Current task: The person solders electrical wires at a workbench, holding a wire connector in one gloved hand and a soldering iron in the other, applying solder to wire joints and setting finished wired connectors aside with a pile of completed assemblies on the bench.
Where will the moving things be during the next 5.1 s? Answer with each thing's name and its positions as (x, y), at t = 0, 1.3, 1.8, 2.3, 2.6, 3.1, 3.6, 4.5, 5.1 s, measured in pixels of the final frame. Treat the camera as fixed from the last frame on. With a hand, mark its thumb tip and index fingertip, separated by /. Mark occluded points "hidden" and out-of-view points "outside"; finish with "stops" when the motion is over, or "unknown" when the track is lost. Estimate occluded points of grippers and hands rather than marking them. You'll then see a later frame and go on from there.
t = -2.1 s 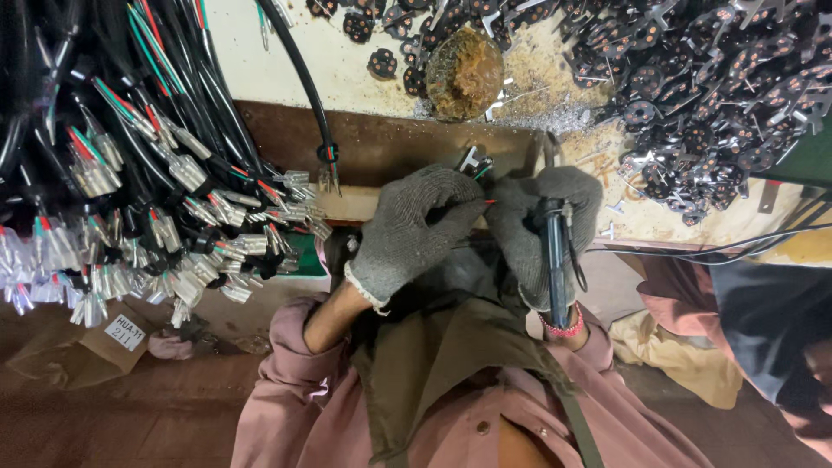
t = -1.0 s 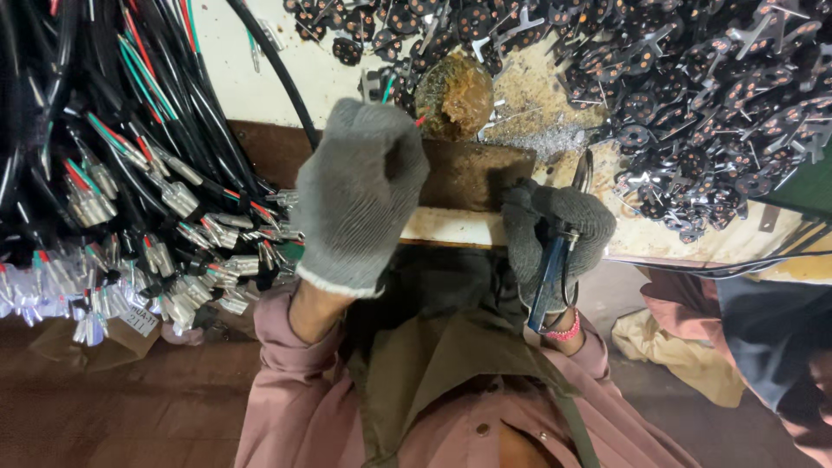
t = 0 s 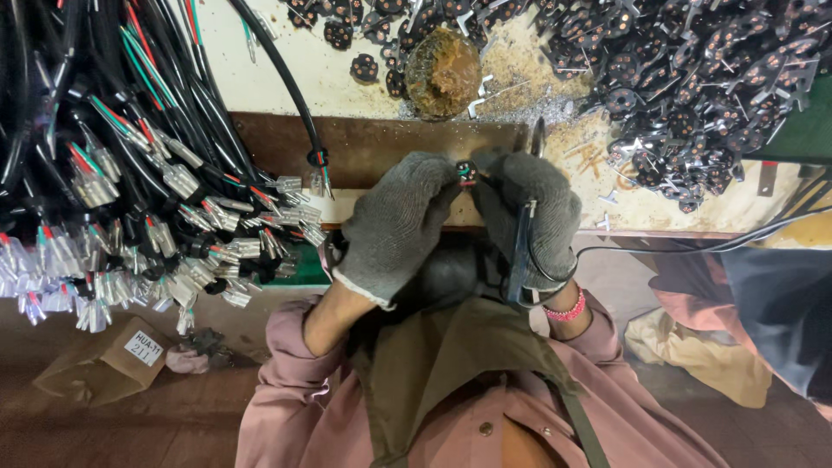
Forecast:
blue-handled soldering iron: (525, 224) (530, 258) (519, 257) (518, 255) (511, 255) (521, 248) (520, 251) (565, 233) (584, 231)
left hand: (453, 191)/(453, 173) (458, 189)/(459, 173) (461, 194)/(457, 181) (462, 197)/(459, 175) (463, 200)/(458, 178) (465, 201)/(459, 180) (464, 206)/(454, 187) (433, 185)/(434, 170) (434, 184)/(434, 173)
right hand: (477, 185)/(491, 162) (509, 219)/(513, 209) (483, 243)/(495, 220) (482, 239)/(496, 218) (482, 232)/(494, 217) (484, 226)/(498, 213) (487, 236)/(499, 222) (538, 206)/(552, 190) (521, 172)/(565, 156)

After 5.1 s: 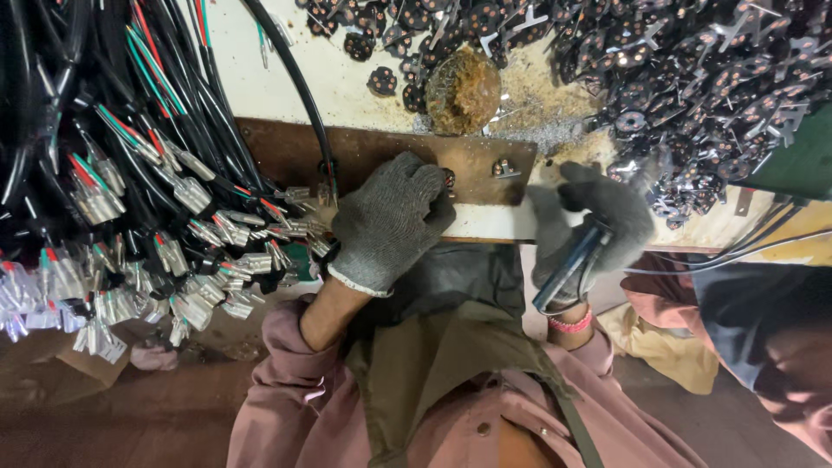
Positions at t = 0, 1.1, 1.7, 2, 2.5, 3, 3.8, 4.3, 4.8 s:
blue-handled soldering iron: (584, 247) (545, 247) (543, 237) (564, 209) (565, 218) (526, 257) (549, 259) (543, 243) (544, 243)
black cable with round connector: (447, 185) (453, 179) (420, 217) (644, 98) outside hidden hidden hidden hidden
black cable with red and green wires: (302, 88) (302, 88) (302, 88) (302, 88) (246, 6) (478, 167) (460, 228) (462, 220) (454, 232)
left hand: (440, 195)/(441, 185) (450, 194)/(442, 193) (416, 229)/(414, 203) (523, 211)/(526, 164) (263, 108)/(251, 87) (484, 239)/(493, 208) (451, 229)/(446, 224) (445, 228)/(445, 205) (447, 233)/(446, 216)
right hand: (524, 187)/(569, 175) (528, 228)/(536, 205) (499, 183)/(524, 156) (533, 212)/(552, 174) (532, 196)/(561, 183) (506, 215)/(513, 200) (501, 218)/(500, 210) (478, 223)/(505, 209) (474, 218)/(522, 198)

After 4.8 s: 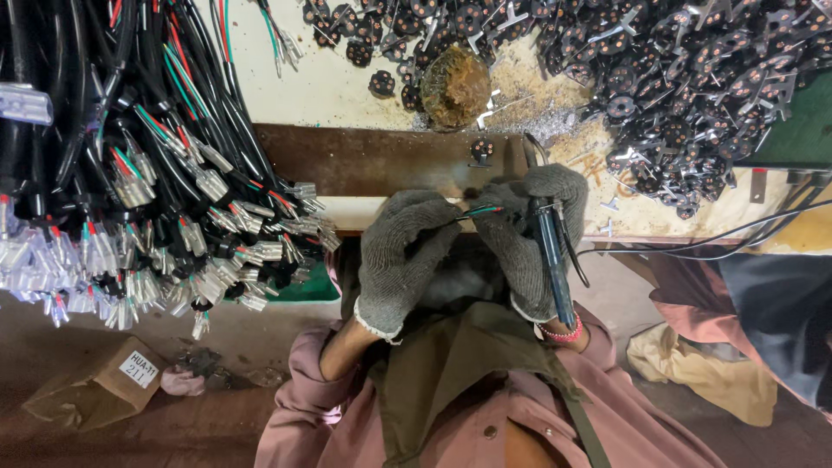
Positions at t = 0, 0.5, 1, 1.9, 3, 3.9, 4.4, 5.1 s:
blue-handled soldering iron: (547, 234) (549, 259) (537, 247) (552, 236) (508, 226) (521, 256) stops
black cable with red and green wires: (452, 218) (462, 221) (458, 231) (459, 231) (434, 186) (454, 183) (460, 189) (461, 177)
round black connector with metal tab: (481, 151) (481, 151) (481, 151) (481, 151) (462, 175) stops
left hand: (451, 230)/(449, 211) (449, 243)/(455, 216) (454, 254)/(451, 223) (457, 246)/(454, 229) (433, 197)/(427, 190) (457, 194)/(447, 193) (467, 202)/(464, 184) (462, 199)/(458, 183)
right hand: (478, 214)/(521, 190) (477, 235)/(497, 217) (474, 246)/(493, 209) (481, 244)/(524, 202) (465, 195)/(489, 177) (489, 237)/(498, 218) stops

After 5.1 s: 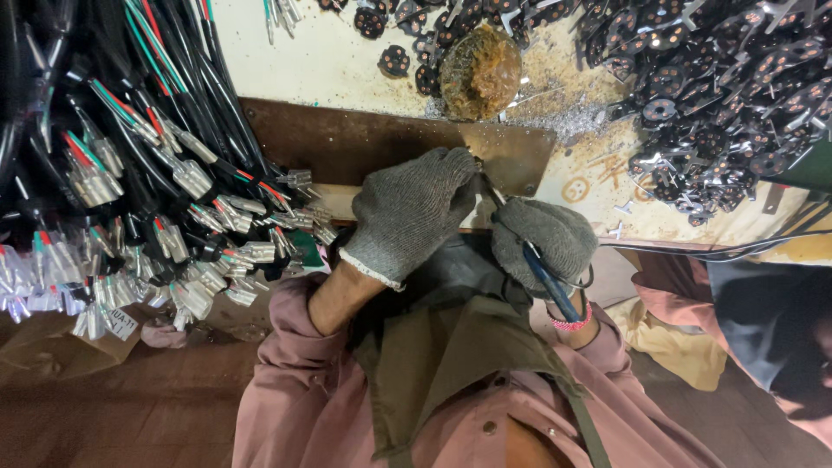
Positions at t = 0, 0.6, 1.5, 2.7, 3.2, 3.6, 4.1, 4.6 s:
blue-handled soldering iron: (530, 252) (524, 249) (526, 250) (586, 265) (552, 210) (551, 217) (541, 252) (554, 235)
black cable with red and green wires: (473, 169) (474, 170) (470, 167) (452, 179) (472, 181) (475, 180) (477, 169) (462, 198)
left hand: (470, 190)/(466, 171) (471, 195)/(469, 169) (465, 189)/(465, 167) (465, 170)/(454, 177) (477, 193)/(475, 173) (480, 188)/(473, 169) (482, 172)/(469, 171) (470, 212)/(470, 195)
right hand: (493, 227)/(509, 212) (491, 232)/(509, 212) (495, 226)/(508, 213) (556, 196)/(557, 190) (516, 171)/(541, 158) (506, 173)/(546, 158) (486, 215)/(501, 202) (488, 200)/(500, 193)

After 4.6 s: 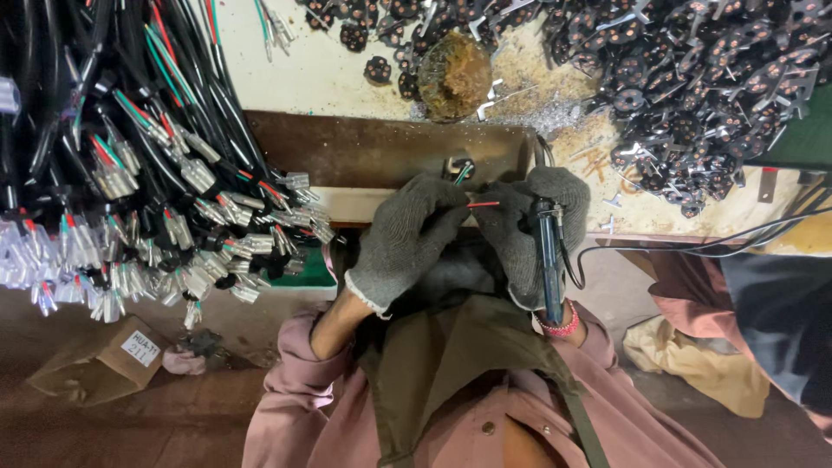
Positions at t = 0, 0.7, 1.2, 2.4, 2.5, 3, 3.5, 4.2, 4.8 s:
blue-handled soldering iron: (547, 234) (545, 229) (556, 227) (518, 232) (519, 230) (526, 220) (523, 255) (527, 249) (515, 257)
black cable with red and green wires: (455, 202) (460, 194) (385, 105) (469, 186) stops
round black connector with metal tab: (460, 168) (468, 169) (377, 83) (477, 179) stops
left hand: (461, 212)/(459, 196) (459, 209)/(460, 194) (413, 136)/(405, 127) (466, 202)/(461, 180) (463, 199)/(461, 178) (461, 190)/(459, 171) (461, 193)/(460, 175) (465, 194)/(465, 175) (469, 213)/(462, 178)
right hand: (482, 204)/(492, 196) (490, 199)/(514, 186) (510, 195)/(535, 187) (475, 218)/(491, 173) (479, 211)/(496, 168) (478, 199)/(498, 167) (482, 234)/(499, 207) (489, 231)/(506, 210) (484, 244)/(496, 225)

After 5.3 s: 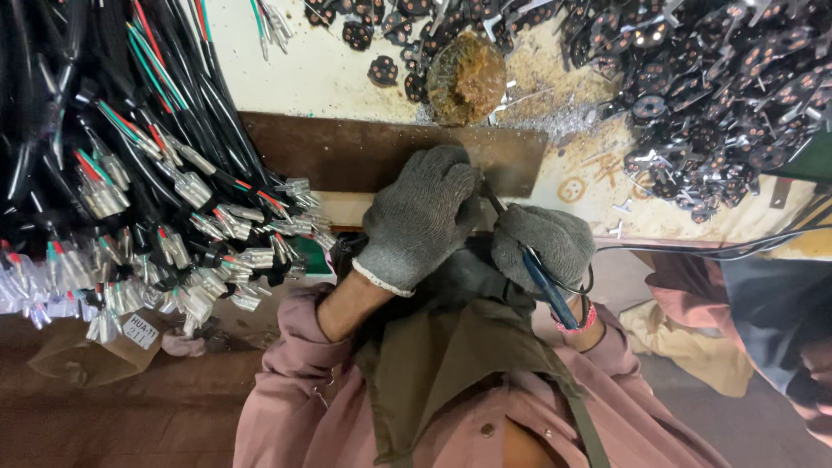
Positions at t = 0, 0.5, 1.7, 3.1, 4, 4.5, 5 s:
blue-handled soldering iron: (526, 256) (527, 260) (597, 215) (582, 247) (572, 293) (590, 208) (586, 209)
black cable with red and green wires: (477, 181) (477, 184) (447, 173) (486, 183) hidden hidden hidden
round black connector with metal tab: (480, 175) (480, 179) (449, 166) (490, 179) hidden hidden hidden
left hand: (472, 204)/(472, 178) (475, 206)/(471, 181) (441, 182)/(438, 169) (481, 199)/(479, 183) (632, 208)/(666, 148) (305, 19)/outside unknown
right hand: (492, 240)/(508, 221) (493, 241)/(511, 223) (546, 138)/(577, 119) (555, 224)/(552, 195) (542, 191)/(580, 173) (560, 174)/(591, 163) (554, 174)/(590, 157)

